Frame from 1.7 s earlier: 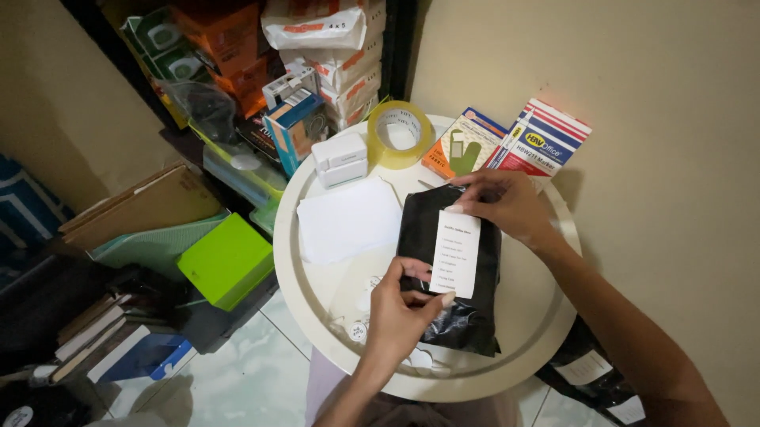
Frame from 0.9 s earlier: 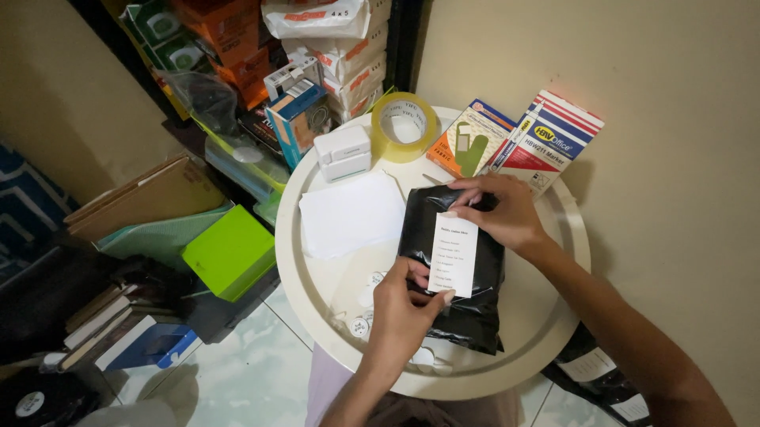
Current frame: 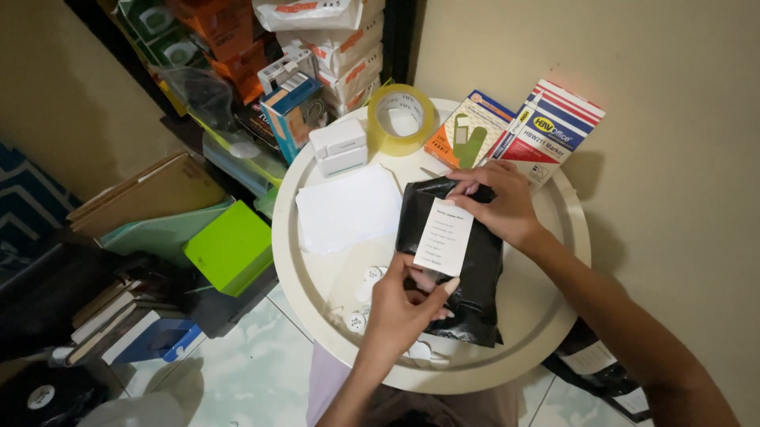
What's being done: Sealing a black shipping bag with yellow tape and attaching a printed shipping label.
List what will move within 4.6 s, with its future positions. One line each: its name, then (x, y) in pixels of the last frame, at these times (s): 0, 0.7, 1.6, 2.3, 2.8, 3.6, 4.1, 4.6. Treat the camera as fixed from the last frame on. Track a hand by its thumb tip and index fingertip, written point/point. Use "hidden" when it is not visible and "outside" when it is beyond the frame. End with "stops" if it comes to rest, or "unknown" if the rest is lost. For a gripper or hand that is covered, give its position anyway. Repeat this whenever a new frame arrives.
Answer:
white printed shipping label: (444, 237) (460, 231) (449, 243) stops
yellow tape roll: (400, 120) (400, 120) (400, 120) (400, 120) (400, 120) (411, 105) (451, 224) (440, 264)
left hand: (450, 284)/(430, 277) (454, 274)/(453, 291) (450, 277)/(442, 301) (478, 311)/(444, 272) (486, 358)/(449, 280) (411, 342)/(425, 318) (366, 225)/(355, 174) (394, 192)/(405, 199)
right hand: (448, 199)/(450, 179) (461, 187)/(456, 155) (447, 205)/(444, 167) (454, 201)/(456, 160) (442, 243)/(435, 195) (428, 145)/(423, 125) (466, 250)/(462, 242) (465, 283)/(469, 283)

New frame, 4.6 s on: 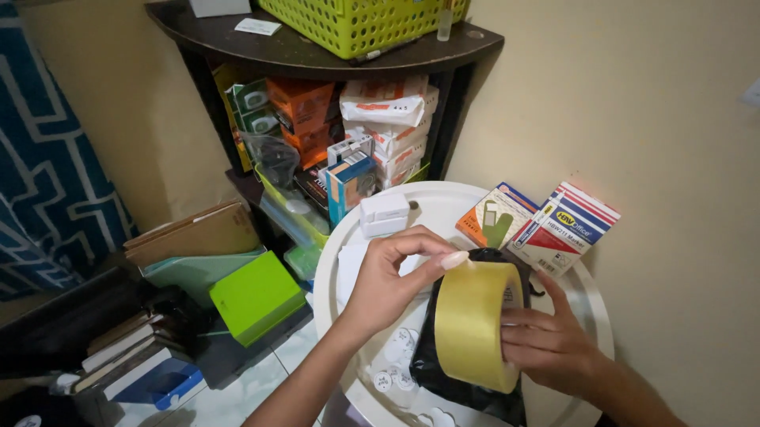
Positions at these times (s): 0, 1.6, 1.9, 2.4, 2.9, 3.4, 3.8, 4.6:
yellow tape roll: (479, 325) (473, 208) (479, 208) (457, 220) stops
black-handled scissors: hidden hidden (536, 282) (532, 289) (588, 314) (557, 202) (531, 173) (530, 177)
left hand: (456, 254)/(463, 261) (549, 48)/(537, 54) (533, 64)/(522, 66) (506, 100)/(506, 97) (511, 96)/(501, 96) (521, 106)/(513, 103) (526, 109)/(514, 110) (520, 105)/(509, 105)
right hand: (493, 351)/(499, 350) (482, 205)/(478, 190) (530, 238)/(532, 224) (525, 308)/(524, 274) (609, 341)/(604, 316) (582, 231)/(562, 180) (563, 194)/(533, 159) (561, 188)/(532, 168)

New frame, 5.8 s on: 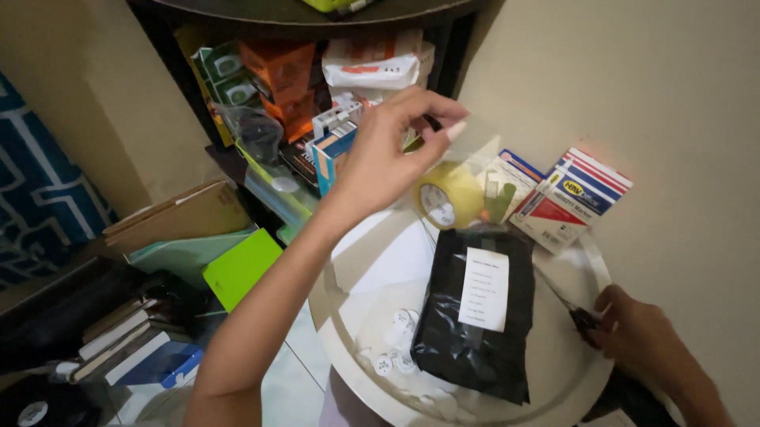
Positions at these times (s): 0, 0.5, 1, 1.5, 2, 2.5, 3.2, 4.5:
black-handled scissors: (571, 308) (554, 296) (545, 300) stops
strip of clear tape: (477, 145) (499, 192) (524, 239) (506, 234) (490, 249) (492, 252) (500, 265) (467, 272)
left hand: (444, 133)/(463, 117) (481, 175)/(506, 167) (490, 204)/(518, 174) (481, 222)/(497, 200) (479, 247)/(492, 231) (495, 306)/(483, 216) (464, 289)/(467, 282) (457, 310)/(433, 298)
right hand: (587, 339)/(594, 319) (568, 323)/(568, 312) (577, 297)/(563, 259) (555, 268)/(536, 251) (495, 243)/(513, 230) (510, 243)/(523, 236) (531, 245)/(549, 241) (481, 246)/(488, 237)

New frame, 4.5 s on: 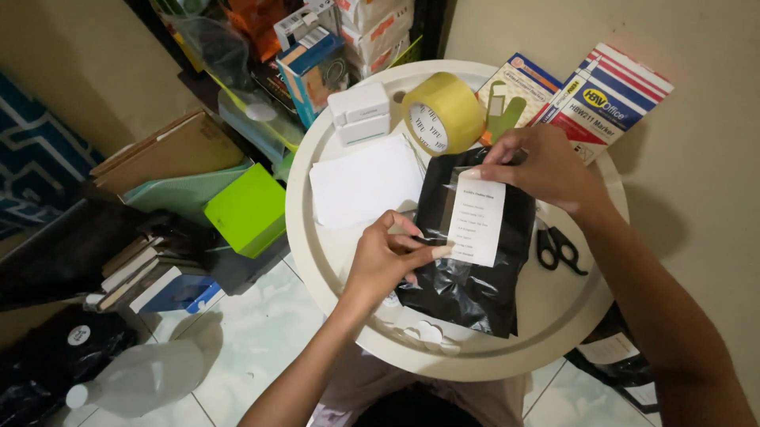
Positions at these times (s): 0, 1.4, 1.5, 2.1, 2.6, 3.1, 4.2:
left hand: (442, 252)/(418, 238) (442, 249)/(416, 240) (445, 248)/(417, 239) (463, 271)/(426, 252) (474, 308)/(454, 266) (491, 328)/(460, 244) (507, 317)/(473, 235)

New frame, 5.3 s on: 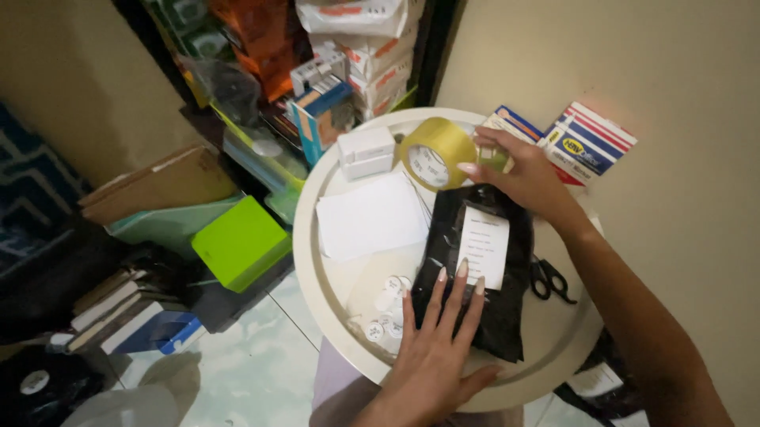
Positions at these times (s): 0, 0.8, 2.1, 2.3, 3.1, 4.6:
yellow tape roll: (437, 154) (501, 161) (525, 169) (513, 160) (439, 152) (439, 152)
black-handled scissors: (540, 269) (540, 269) (540, 269) (540, 269) (542, 271) (517, 123)
left hand: (502, 371)/(481, 285) (416, 239)/(401, 192) (649, 57)/(649, 63) (640, 43)/(657, 43) (504, 18)/(498, 26) (476, 66)/(479, 67)
right hand: (470, 173)/(476, 129) (501, 205)/(538, 159) (526, 146)/(521, 138) (519, 119)/(517, 109) (554, 289)/(556, 267) (537, 165)/(531, 104)

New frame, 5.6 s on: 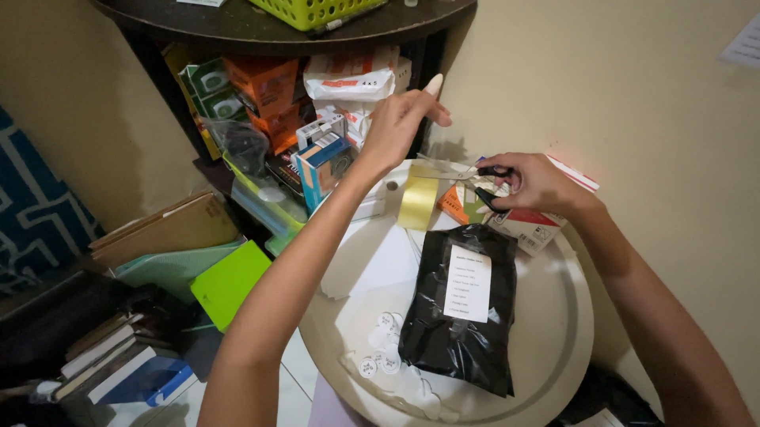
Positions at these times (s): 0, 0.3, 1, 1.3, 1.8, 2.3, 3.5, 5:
yellow tape roll: (418, 199) (418, 199) (445, 171) (437, 188) (431, 196) (435, 202) (428, 204) (428, 204)
black-handled scissors: (468, 177) (505, 195) (497, 138) (493, 150) (520, 184) (485, 183) (481, 184) (534, 288)
strip of clear tape: hidden hidden hidden hidden hidden hidden (442, 122) (433, 184)
left hand: (431, 92)/(448, 129) (438, 113)/(439, 120) (491, 83)/(493, 90) (485, 83)/(480, 90) (467, 102)/(468, 101) (468, 109)/(468, 112) (446, 159)/(442, 69) (430, 286)/(418, 216)
right hand: (489, 207)/(475, 170) (518, 208)/(499, 184) (452, 160)/(478, 148) (451, 167)/(466, 160) (527, 213)/(514, 165) (489, 219)/(487, 174) (497, 196)/(488, 176) (550, 304)/(545, 302)

